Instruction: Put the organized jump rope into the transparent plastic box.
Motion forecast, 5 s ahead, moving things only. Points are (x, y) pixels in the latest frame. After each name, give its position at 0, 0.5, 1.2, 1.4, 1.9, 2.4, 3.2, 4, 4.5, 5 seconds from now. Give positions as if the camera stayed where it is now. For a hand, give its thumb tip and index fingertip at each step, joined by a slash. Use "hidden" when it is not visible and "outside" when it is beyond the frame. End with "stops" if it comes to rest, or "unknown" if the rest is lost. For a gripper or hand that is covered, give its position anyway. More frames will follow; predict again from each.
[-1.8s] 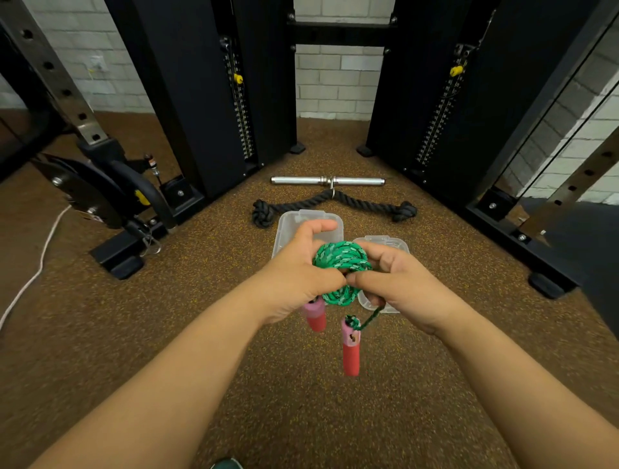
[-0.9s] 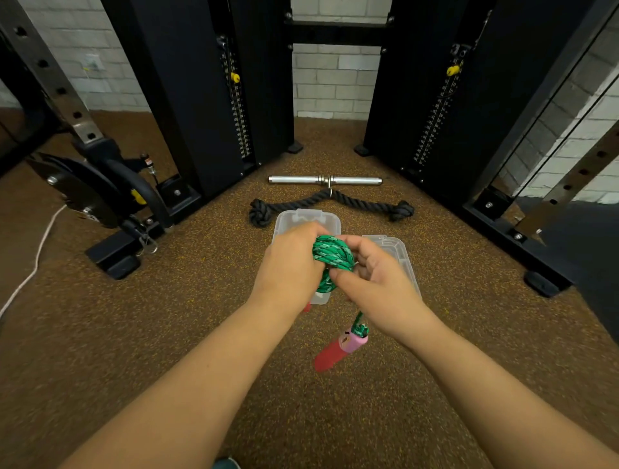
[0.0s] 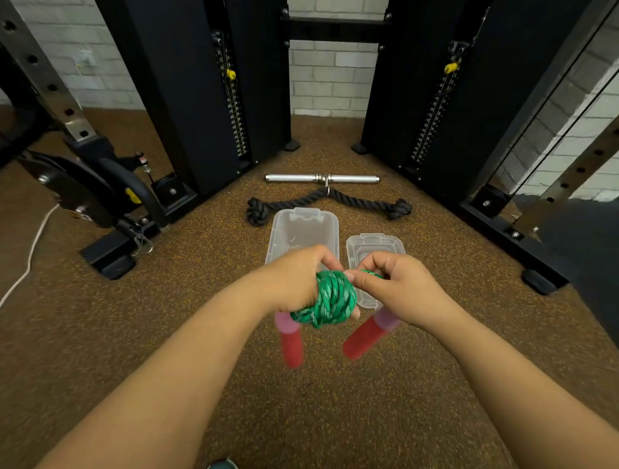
green jump rope with pink-red handles: (327, 307) (331, 268) (347, 260) (348, 263) (345, 265) (329, 254) (340, 244) (334, 256) (355, 275) (344, 272)
left hand: (354, 308)/(344, 280) (322, 259)/(342, 248) (342, 252)/(354, 224) (351, 256)/(352, 217) (356, 237)/(367, 208) (330, 205)/(335, 195) (330, 193)/(340, 195) (335, 188)/(315, 199) (340, 201)/(387, 226) (351, 225)/(365, 246)
right hand: (342, 275)/(360, 285) (340, 262)/(342, 247) (350, 258)/(347, 248) (357, 254)/(349, 246) (349, 251)/(339, 243) (335, 278)/(332, 272) (311, 276)/(327, 212) (337, 236)/(329, 226) (363, 221)/(351, 213) (353, 237)/(340, 226)

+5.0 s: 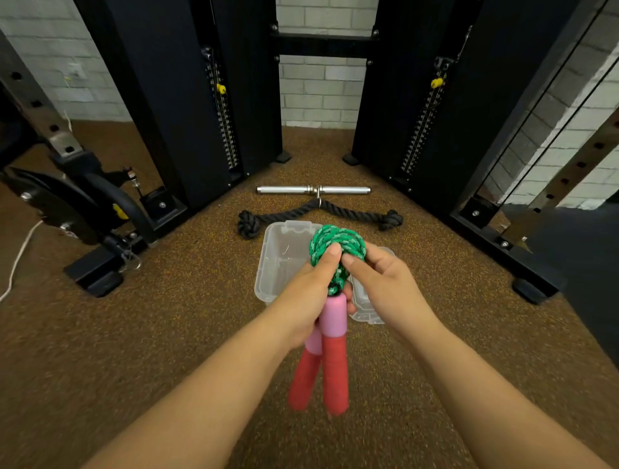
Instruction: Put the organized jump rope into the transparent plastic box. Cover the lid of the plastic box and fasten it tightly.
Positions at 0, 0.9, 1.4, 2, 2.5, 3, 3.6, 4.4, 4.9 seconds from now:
green jump rope with pink-red handles: (333, 295) (301, 246) (304, 247) (299, 266) (299, 274) (297, 267) (302, 275) stops
clear plastic lid with handle: (369, 288) (369, 288) (369, 288) (369, 288) (369, 288) (369, 288) (369, 288) (380, 294) (393, 280)
left hand: (341, 245)/(355, 265) (290, 206)/(311, 219) (296, 222)/(301, 230) (292, 247)/(297, 257) (293, 257)/(294, 261) (304, 270)/(310, 276) (362, 253)/(366, 248) (369, 336)/(373, 319) (381, 285)/(384, 278)
right hand: (342, 257)/(330, 246) (296, 282)/(289, 272) (297, 264)/(301, 260) (290, 283)/(299, 280) (296, 277)/(310, 279) (294, 301)/(296, 296) (372, 290)/(366, 274) (398, 337)/(389, 324) (416, 285)/(411, 281)

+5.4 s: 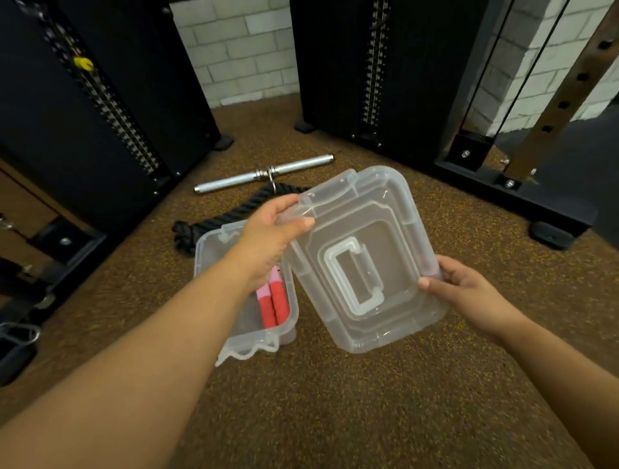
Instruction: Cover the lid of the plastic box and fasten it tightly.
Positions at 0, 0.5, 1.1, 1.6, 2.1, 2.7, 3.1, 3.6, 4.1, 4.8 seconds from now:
clear plastic lid with handle: (364, 261) (283, 263) (247, 278) (252, 279) (253, 291) (253, 324) (251, 324) (251, 324) (249, 325) (273, 331)
clear plastic box: (246, 288) (246, 288) (246, 288) (246, 288) (245, 303) (246, 338) stops
left hand: (313, 225)/(307, 204) (240, 293)/(239, 267) (195, 297)/(199, 281) (197, 298)/(195, 292) (199, 314)/(200, 322) (197, 355)/(200, 363) (253, 454)/(229, 356) (242, 427)/(231, 351) (250, 419)/(228, 345) (235, 279)/(220, 250)
right hand: (420, 283)/(409, 264) (326, 272)/(321, 263) (282, 277)/(273, 275) (282, 286)/(277, 280) (280, 295)/(281, 301) (285, 333)/(284, 335) (281, 366)/(287, 370) (269, 420)/(291, 367) (265, 399)/(304, 341) (234, 248)/(254, 256)

